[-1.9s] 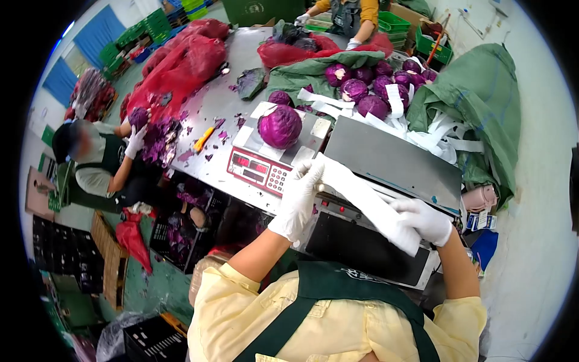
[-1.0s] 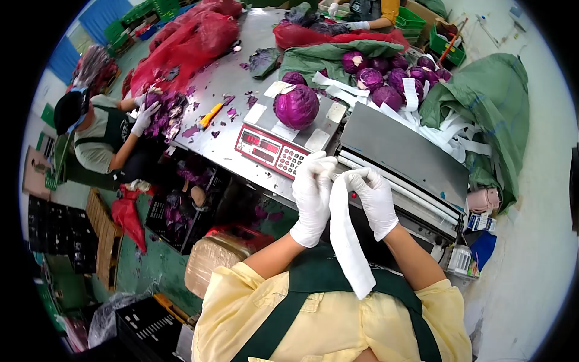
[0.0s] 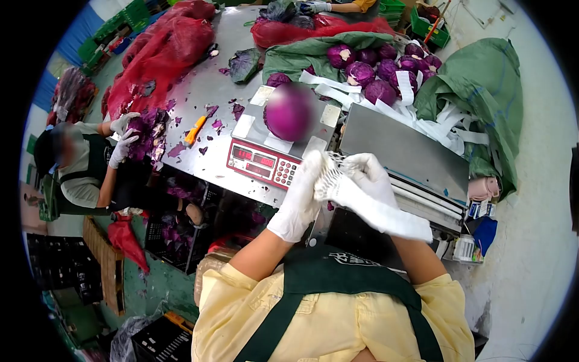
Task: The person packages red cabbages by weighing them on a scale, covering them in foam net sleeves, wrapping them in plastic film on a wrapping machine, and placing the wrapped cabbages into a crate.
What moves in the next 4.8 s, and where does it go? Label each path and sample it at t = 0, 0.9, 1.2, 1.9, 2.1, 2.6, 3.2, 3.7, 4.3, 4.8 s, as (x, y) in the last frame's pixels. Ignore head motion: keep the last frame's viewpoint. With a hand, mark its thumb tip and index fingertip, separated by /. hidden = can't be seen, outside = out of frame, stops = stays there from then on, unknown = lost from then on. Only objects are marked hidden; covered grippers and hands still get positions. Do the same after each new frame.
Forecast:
red cabbage: (289, 113) (282, 127) (291, 183) (373, 290) (390, 297) (435, 245) (440, 145) (440, 151) (449, 150) (449, 150)
white foam net sleeve: (369, 205) (283, 120) (293, 178) (378, 275) (392, 282) (430, 238) (438, 147) (439, 151) (449, 150) (449, 150)
clear plastic film: hidden hidden hidden hidden hidden hidden hidden hidden (443, 189) (460, 146)
left hand: (319, 158)/(332, 163) (261, 124)/(261, 123) (269, 158)/(291, 159) (348, 220)/(390, 235) (372, 245)/(396, 247) (433, 211)/(424, 183) (433, 109)/(428, 110) (434, 123)/(429, 129) (413, 176)/(425, 174) (449, 158)/(460, 112)
right hand: (351, 171)/(349, 161) (304, 108)/(292, 112) (313, 144)/(301, 146) (439, 256)/(391, 257) (437, 236)/(418, 252) (458, 211)/(440, 211) (461, 137)/(449, 133) (464, 145)/(453, 143) (465, 203)/(463, 199) (478, 152)/(478, 136)

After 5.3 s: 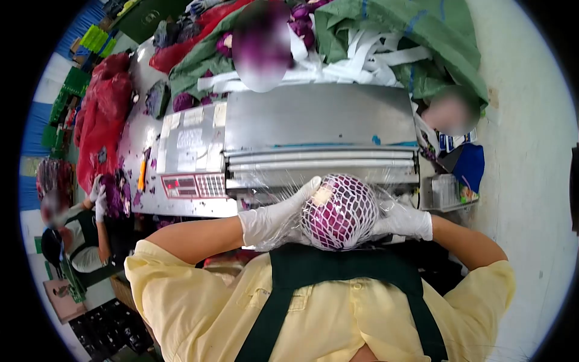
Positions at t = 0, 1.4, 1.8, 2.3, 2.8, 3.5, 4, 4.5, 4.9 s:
red cabbage: (338, 212) (326, 258) (263, 300) (405, 318) outside hidden hidden hidden hidden
red cabbage: (249, 55) (249, 55) (249, 55) (249, 55) (249, 55) (249, 55) (249, 53) (241, 61) (190, 115)
white foam net sleeve: (338, 212) (326, 258) (263, 300) (405, 318) outside hidden hidden hidden hidden
clear plastic film: (338, 201) (326, 260) (260, 305) (408, 328) outside hidden hidden hidden hidden
left hand: (318, 176)/(338, 201) (319, 265)/(321, 261) (262, 262)/(285, 252) (365, 360)/(419, 286) (461, 301)/(460, 285) (307, 256)/(332, 243) (242, 52)/(232, 38) (231, 46)/(220, 46) (179, 109)/(161, 98)
right hand: (363, 232)/(352, 198) (327, 268)/(320, 257) (229, 270)/(222, 276) (445, 327)/(435, 301) outside (463, 344)/(471, 332) (418, 225)/(415, 204) (394, 205)/(388, 185) (399, 221)/(390, 202)

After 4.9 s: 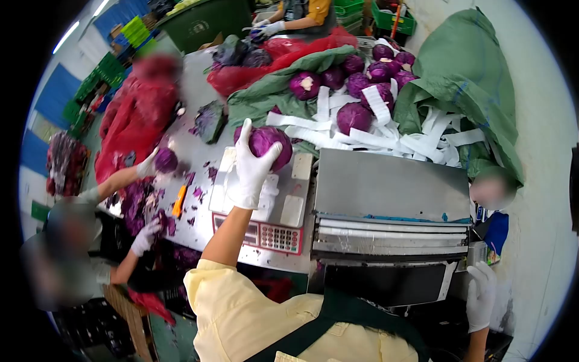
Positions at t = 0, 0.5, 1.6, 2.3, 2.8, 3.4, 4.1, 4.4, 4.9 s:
red cabbage: (269, 148) (264, 180) (259, 197) (259, 197) (259, 197) (259, 197) (275, 320) (323, 346) (421, 289)
white foam net sleeve: hidden hidden (435, 300) (355, 357) (311, 315) (241, 165) (281, 324) (326, 339) (420, 288)
left hand: (278, 144)/(252, 122) (274, 186)/(260, 155) (398, 261)/(398, 252) (342, 323)/(340, 325) (272, 265)/(275, 263) (227, 193)/(225, 195) (246, 284)/(276, 284) (273, 312)/(300, 303) (387, 313)/(384, 284)
right hand: (475, 284)/(473, 271) (481, 229)/(478, 222) (412, 268)/(404, 267) (348, 323)/(343, 306) (302, 265)/(302, 267) (266, 161)/(270, 161) (301, 323)/(298, 328) (340, 307)/(329, 308) (441, 263)/(423, 270)

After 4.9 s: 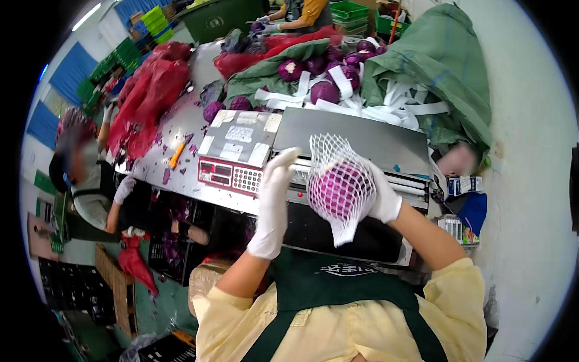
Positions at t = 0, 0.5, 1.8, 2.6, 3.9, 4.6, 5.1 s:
red cabbage: (342, 189) (371, 131) (373, 118) (355, 217) (339, 262) (314, 212) outside
white foam net sleeve: (341, 187) (371, 133) (373, 118) (355, 217) (339, 262) (314, 212) outside
clear plastic film: hidden hidden (373, 128) (355, 200) (339, 262) (314, 211) outside
left hand: (285, 167)/(290, 151) (358, 100)/(367, 113) (316, 115)/(320, 112) (352, 190)/(353, 217) (328, 255)/(335, 255) (286, 175)/(321, 194) (452, 265)/(454, 254)
right hand: (356, 160)/(337, 162) (390, 112)/(383, 112) (434, 131)/(436, 131) (376, 230)/(363, 223) (344, 265)/(342, 264) (327, 206)/(337, 185) outside

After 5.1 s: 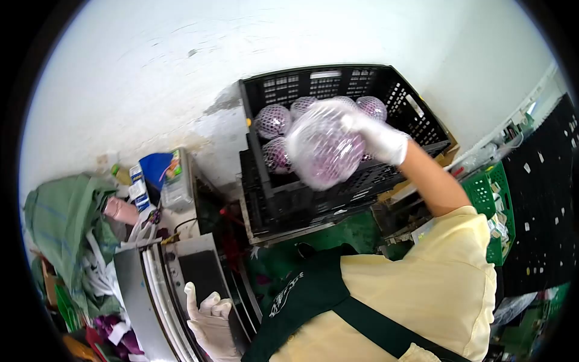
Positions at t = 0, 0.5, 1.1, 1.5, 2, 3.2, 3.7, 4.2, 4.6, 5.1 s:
red cabbage: (325, 145) (421, 95) (436, 104) (394, 134) hidden hidden hidden hidden hidden hidden
white foam net sleeve: (325, 145) (421, 95) (436, 104) (394, 134) hidden hidden hidden hidden hidden hidden
clear plastic film: (325, 145) (421, 95) (436, 104) (395, 133) hidden hidden hidden hidden hidden hidden
red cabbage in foam net and film: hidden (389, 110) (378, 114) (376, 111) hidden hidden hidden hidden hidden hidden
left hand: (187, 322)/(188, 286) (357, 126)/(371, 103) (392, 116)/(400, 104) (384, 105)/(388, 92) (261, 282)/(244, 258) outside outside outside outside outside
right hand: (342, 119)/(307, 120) (442, 86)/(422, 83) (450, 95)/(438, 91) (408, 134)/(401, 127) (386, 133)/(367, 135) outside outside/(170, 360) (137, 353)/(139, 350) outside outside

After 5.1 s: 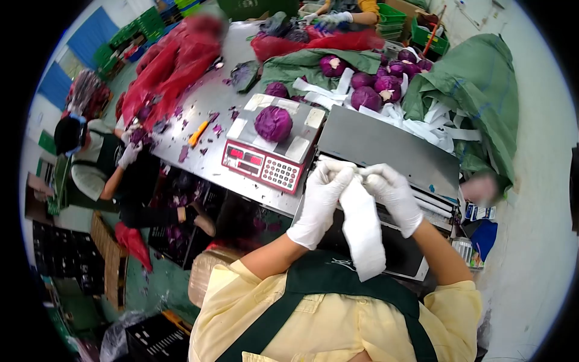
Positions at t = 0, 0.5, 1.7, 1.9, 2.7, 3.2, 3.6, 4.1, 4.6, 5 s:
red cabbage: (273, 124) (273, 124) (262, 183) (293, 230) (407, 161) (428, 135) (428, 135) (428, 135) (414, 181) (396, 228)
white foam net sleeve: (362, 224) (335, 219) (258, 191) (296, 229) (406, 165) (429, 135) (429, 135) (429, 135) (411, 184) (394, 229)
clear plastic film: hidden hidden hidden hidden hidden hidden (405, 177) (438, 136) (415, 174) (399, 211)
left hand: (348, 170)/(347, 166) (295, 193)/(305, 193) (236, 156)/(267, 162) (266, 179)/(297, 193) (403, 139)/(407, 135) (403, 127)/(403, 113) (354, 157)/(372, 149) (392, 120)/(392, 102) (418, 156)/(407, 168) (395, 209)/(396, 223)
right hand: (370, 178)/(362, 177) (325, 189)/(321, 193) (282, 165)/(277, 178) (311, 214)/(294, 213) (425, 144)/(412, 141) (447, 145)/(446, 139) (447, 199)/(443, 192) (486, 137)/(485, 134) (430, 198)/(418, 177) (409, 243)/(399, 241)

